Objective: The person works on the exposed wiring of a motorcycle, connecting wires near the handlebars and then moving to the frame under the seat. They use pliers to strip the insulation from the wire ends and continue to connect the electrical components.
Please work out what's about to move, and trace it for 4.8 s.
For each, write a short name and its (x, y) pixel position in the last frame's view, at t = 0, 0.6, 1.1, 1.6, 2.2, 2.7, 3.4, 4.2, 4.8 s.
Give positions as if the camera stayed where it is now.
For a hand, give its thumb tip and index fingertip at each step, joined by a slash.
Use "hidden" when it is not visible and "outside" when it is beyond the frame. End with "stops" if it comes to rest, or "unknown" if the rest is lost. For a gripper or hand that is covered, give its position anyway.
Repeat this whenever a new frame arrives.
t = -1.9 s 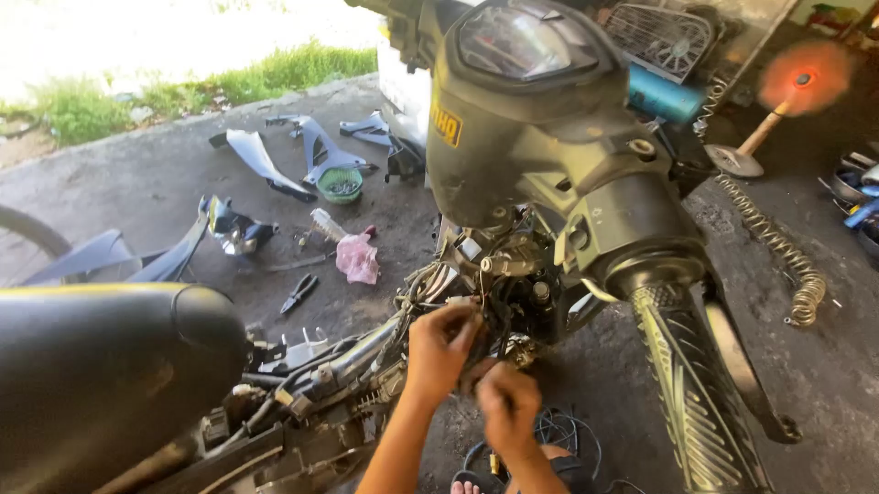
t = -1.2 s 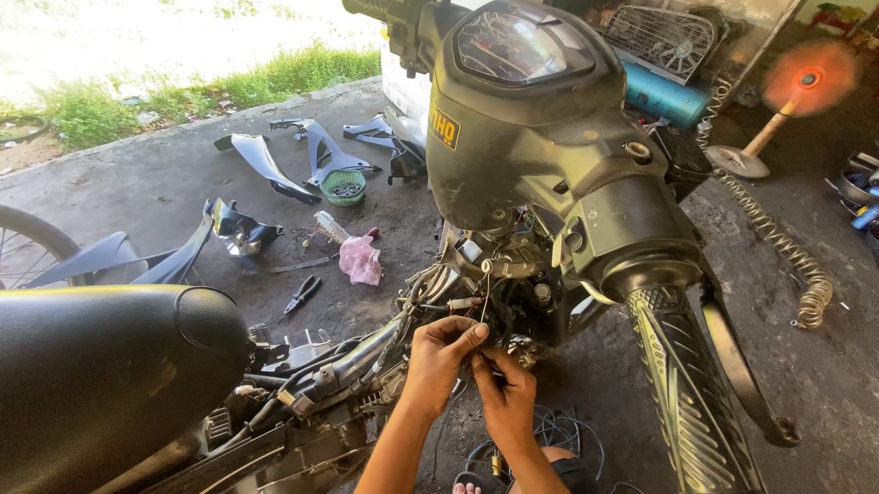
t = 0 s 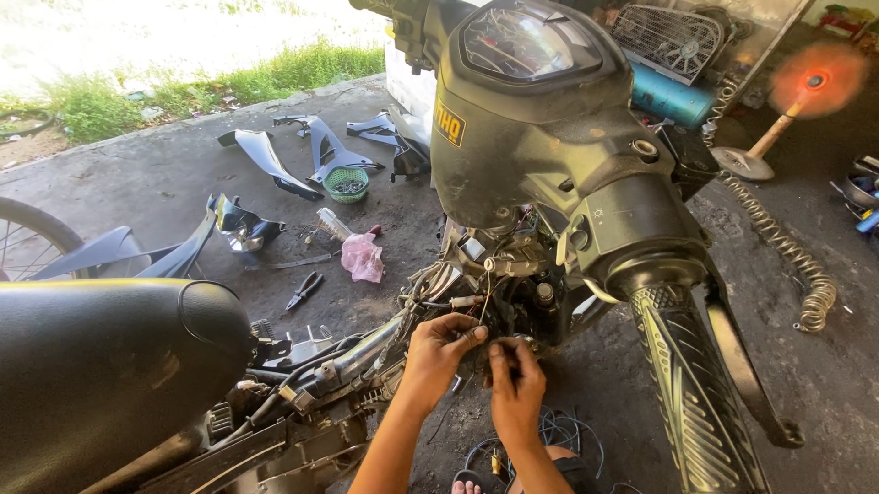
wire bundle with white connector: (482, 324) (483, 311) (475, 304) (462, 310) (465, 309) (461, 311) (466, 310) (487, 301) (495, 306)
left hand: (484, 331)/(485, 332) (483, 336)/(477, 324) (460, 320)/(459, 309) (439, 324)/(439, 329) (431, 332)/(425, 323) (436, 335)/(433, 323) (436, 340)/(435, 324) (480, 321)/(478, 295) (486, 317)/(488, 301)
right hand: (493, 348)/(487, 349) (494, 302)/(501, 301) (495, 295)/(499, 286) (489, 295)/(490, 282) (495, 284)/(498, 276) (487, 280)/(494, 275) (495, 278)/(506, 272) (504, 288)/(517, 286) (507, 295)/(516, 301)

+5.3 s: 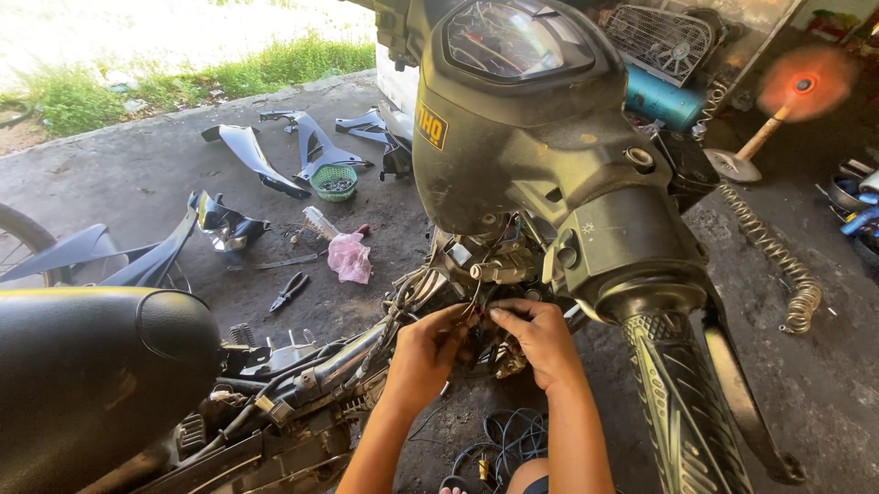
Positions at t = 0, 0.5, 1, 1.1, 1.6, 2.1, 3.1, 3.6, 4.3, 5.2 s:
left hand: (464, 331)/(468, 306) (466, 317)/(465, 307) (473, 320)/(477, 309) (464, 330)/(475, 306) (481, 342)/(477, 308) (481, 322)/(478, 311) (482, 318)/(476, 307) (484, 327)/(475, 308) (477, 318)/(468, 306) (475, 319)/(477, 310)
right hand: (494, 312)/(490, 310) (490, 308)/(483, 309) (489, 303)/(483, 304) (488, 303)/(484, 305) (486, 305)/(484, 305) (491, 305)/(484, 303) (492, 295)/(507, 307) (489, 324)/(504, 334) (505, 311)/(505, 316) (500, 315)/(498, 313)

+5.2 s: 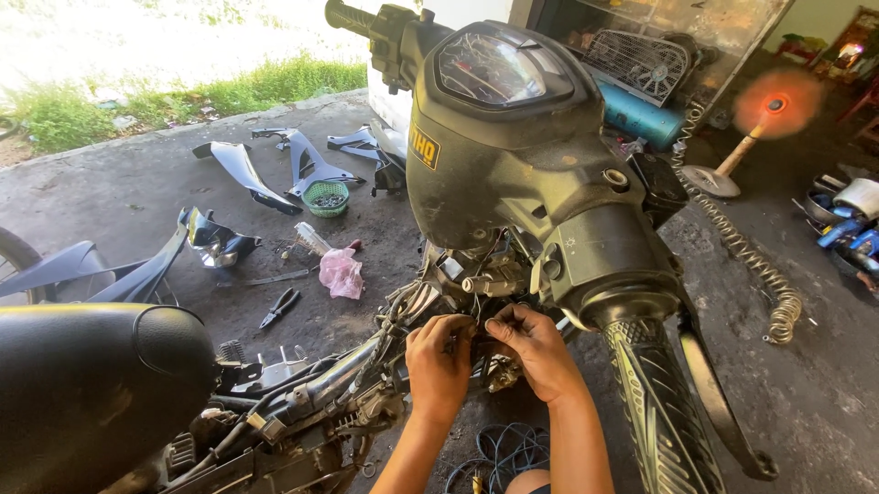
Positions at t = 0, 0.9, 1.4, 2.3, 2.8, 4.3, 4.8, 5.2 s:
roll of black electrical tape: hidden hidden (500, 336) (483, 336) (461, 327) (446, 324) (473, 326) (492, 328)
left hand: (467, 329)/(469, 320) (473, 340)/(473, 320) (474, 344)/(473, 323) (490, 360)/(468, 323) (474, 334)/(451, 308) (453, 312)/(445, 309) (477, 330)/(465, 308) (472, 324)/(465, 312)
right hand: (491, 325)/(490, 323) (487, 330)/(492, 328) (488, 342)/(496, 341) (480, 310)/(494, 309) (481, 310)/(495, 308) (478, 335)/(480, 315) (490, 337)/(487, 311) (479, 334)/(480, 328)

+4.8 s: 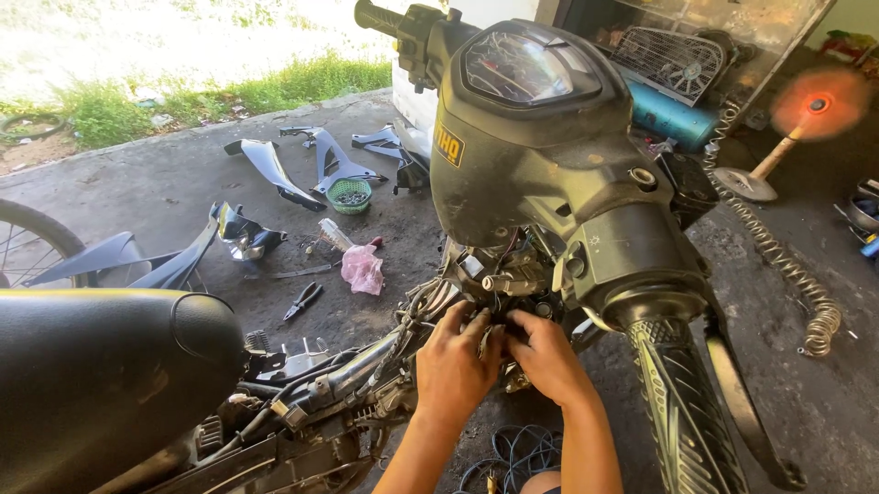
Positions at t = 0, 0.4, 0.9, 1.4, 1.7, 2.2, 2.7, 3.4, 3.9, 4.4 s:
roll of black electrical tape: (492, 326) (511, 329) (518, 338) (515, 342) (473, 325) (451, 329) (457, 320) (489, 327) (511, 331) (515, 336)
wire bundle with white connector: (493, 333) (494, 334) (497, 336) (490, 338) (478, 345) (484, 331) (487, 331) (486, 330) (496, 337) (497, 335)
left hand: (496, 330)/(485, 308) (492, 324)/(484, 312) (492, 332)/(491, 324) (484, 338)/(487, 320) (488, 349)/(465, 303) (465, 316)/(446, 299) (474, 309)/(460, 309) (469, 307)/(464, 309) (498, 323)/(477, 318) (491, 326)/(492, 318)
right hand: (508, 337)/(506, 312) (498, 334)/(499, 329) (504, 355)/(517, 335) (500, 368)/(520, 346) (486, 337)/(485, 311) (502, 322)/(500, 308) (504, 325)/(496, 312) (495, 331)/(493, 313) (497, 340)/(509, 322) (502, 350)/(511, 326)

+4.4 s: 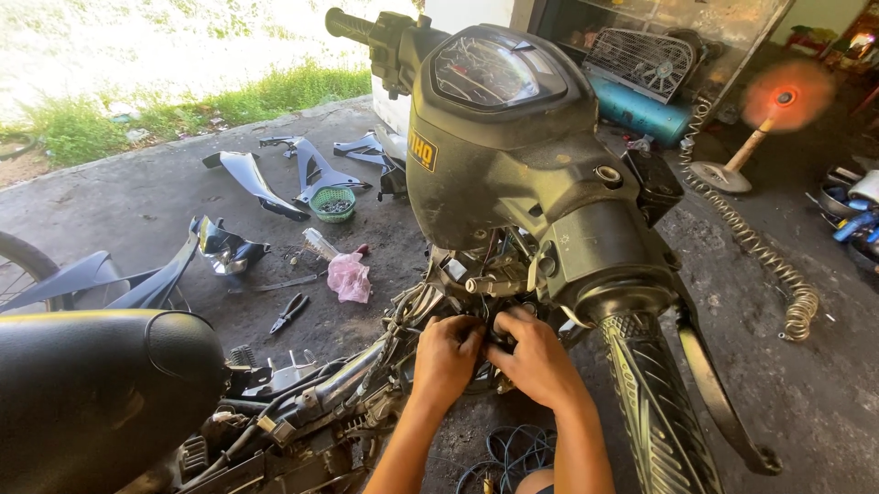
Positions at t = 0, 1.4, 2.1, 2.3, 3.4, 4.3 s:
motorcycle handlebar with speedometer: (499, 137) (499, 137) (508, 153) (506, 152) (461, 131) (466, 134)
roll of black electrical tape: (503, 339) (526, 323) (630, 434) (654, 391) (754, 211) (754, 200)
wire bundle with white connector: (485, 339) (487, 337) (485, 336) (482, 340) (467, 330) (458, 328)
left hand: (478, 330)/(479, 321) (478, 323)/(474, 321) (486, 323)/(463, 326) (481, 328)/(462, 324) (475, 319)/(460, 326) (465, 320)/(452, 317)
right hand: (490, 354)/(498, 329) (508, 317)/(524, 315) (607, 387)/(735, 360) (613, 350)/(679, 320) (772, 139)/(775, 115) (758, 134)/(763, 114)

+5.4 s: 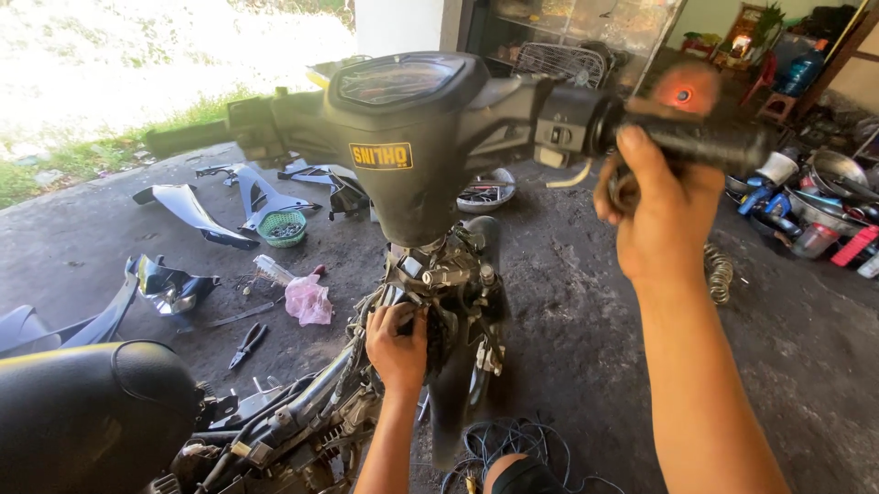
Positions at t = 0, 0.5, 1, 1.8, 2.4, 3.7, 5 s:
motorcycle handlebar with speedometer: (405, 129) (422, 126) stops
roll of black electrical tape: (622, 188) (576, 349) (523, 282) (484, 232) hidden (471, 268) (473, 271)
short red and black wire lead: hidden hidden (454, 232) (457, 234) (452, 236) (447, 254) (441, 258)
left hand: (421, 311)/(412, 308) (421, 310)/(409, 308) (423, 312)/(412, 308) (422, 314)/(411, 307) (444, 262)/(432, 238) (443, 281)/(446, 267) (442, 266)/(438, 262)
right hand: (622, 138)/(621, 124) (540, 309)/(593, 248) (450, 226)/(451, 226) (460, 233)/(461, 229) (469, 240)/(460, 233) (467, 263)/(466, 266) (486, 269)/(484, 275)

